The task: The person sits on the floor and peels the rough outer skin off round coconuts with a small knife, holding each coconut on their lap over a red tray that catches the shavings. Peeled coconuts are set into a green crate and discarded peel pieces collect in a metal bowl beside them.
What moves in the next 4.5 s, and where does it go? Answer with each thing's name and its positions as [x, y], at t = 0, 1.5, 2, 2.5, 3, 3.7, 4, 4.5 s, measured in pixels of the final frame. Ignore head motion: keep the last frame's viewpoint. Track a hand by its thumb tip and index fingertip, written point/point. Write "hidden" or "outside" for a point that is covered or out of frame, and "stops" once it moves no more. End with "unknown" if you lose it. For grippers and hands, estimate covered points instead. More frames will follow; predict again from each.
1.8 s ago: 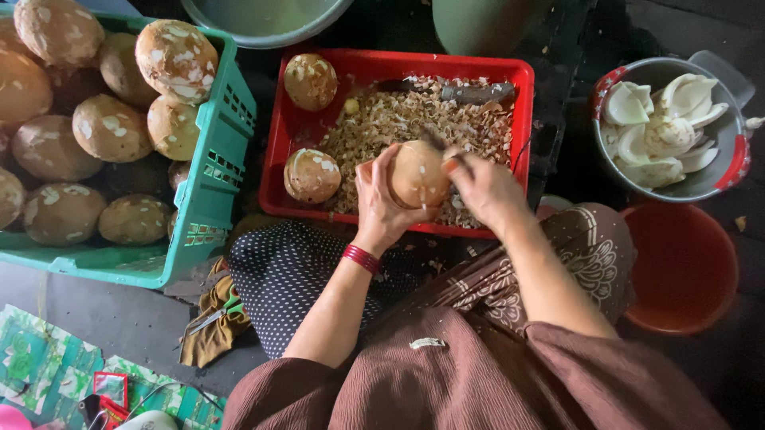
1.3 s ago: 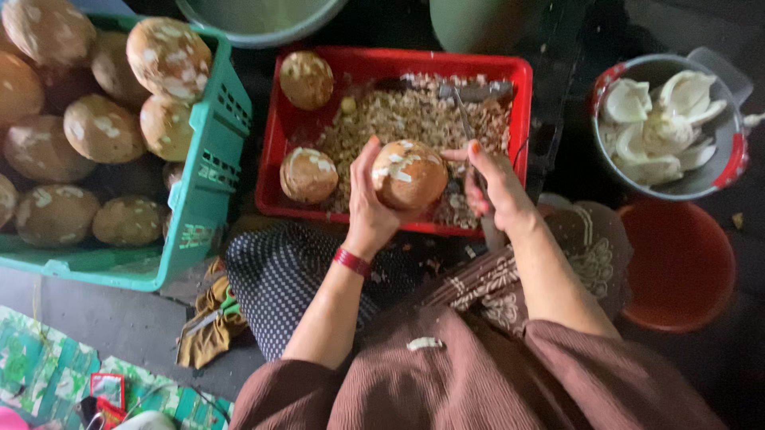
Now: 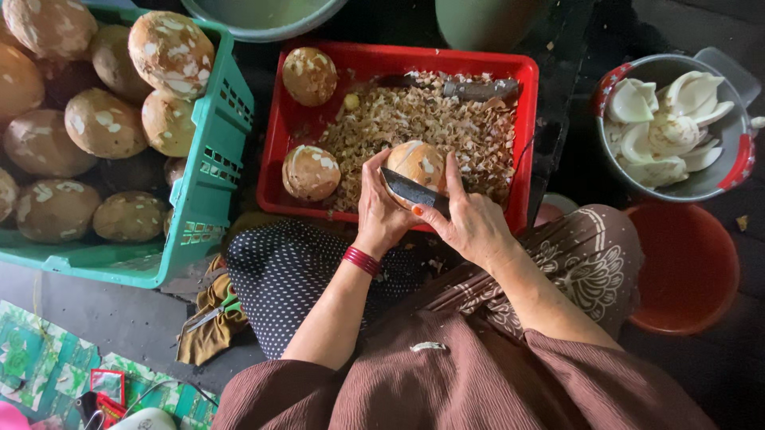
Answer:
broad dark-bladed knife: [438, 202] [478, 181] [446, 207] [442, 192] [442, 200] [458, 161] [449, 190] [435, 186]
left hand: [439, 211]/[386, 153] [428, 219]/[389, 145] [435, 215]/[398, 138] [431, 216]/[408, 140] [429, 216]/[405, 138] [422, 205]/[398, 138] [438, 209]/[403, 134] [437, 196]/[399, 137]
right hand: [418, 205]/[458, 149] [472, 143]/[446, 154] [420, 218]/[450, 147] [425, 197]/[452, 156] [425, 205]/[448, 147] [450, 154]/[448, 149] [424, 192]/[450, 140] [413, 190]/[448, 149]

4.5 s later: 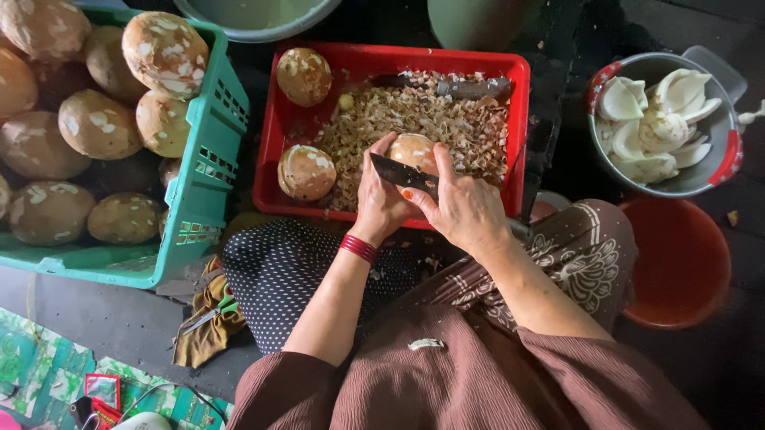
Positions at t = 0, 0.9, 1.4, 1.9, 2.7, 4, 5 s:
broad dark-bladed knife: [430, 184] [467, 137] stops
small slim peeling knife: hidden hidden hidden [456, 125] [427, 123] [405, 167] [427, 120]
left hand: [432, 195]/[394, 137] [420, 215]/[377, 146] [420, 210]/[385, 148] [430, 204]/[403, 148] [434, 205]/[404, 145] [426, 192]/[415, 149] [429, 198]/[398, 139]
right hand: [408, 189]/[442, 148] [444, 165]/[440, 158] [448, 194]/[463, 158] [457, 144]/[454, 130] [425, 151]/[420, 150] [415, 166]/[414, 161] [428, 149]/[419, 142]

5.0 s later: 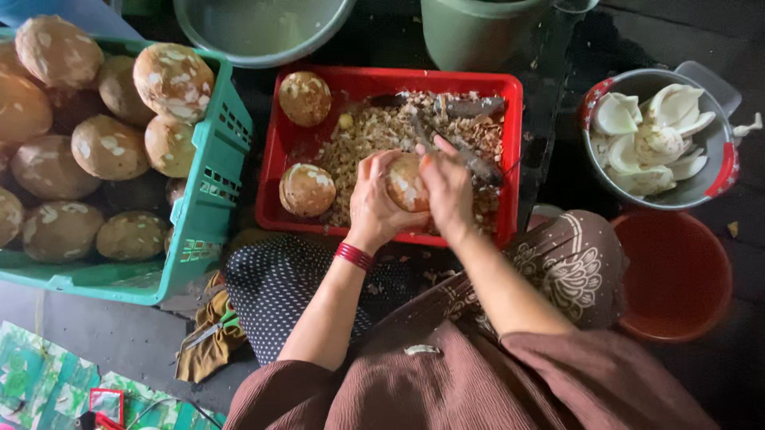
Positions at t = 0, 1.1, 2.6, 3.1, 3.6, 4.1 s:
small slim peeling knife: [424, 137] [396, 180] [426, 147] [443, 138] [428, 160] [434, 135]
left hand: [428, 213]/[396, 155] [424, 191]/[398, 144] [432, 212]/[406, 159] stops
right hand: [425, 165]/[417, 158] [422, 176]/[420, 163] [424, 157]/[421, 157] [442, 151]/[431, 152] [422, 170]/[423, 176] [433, 166]/[428, 160]

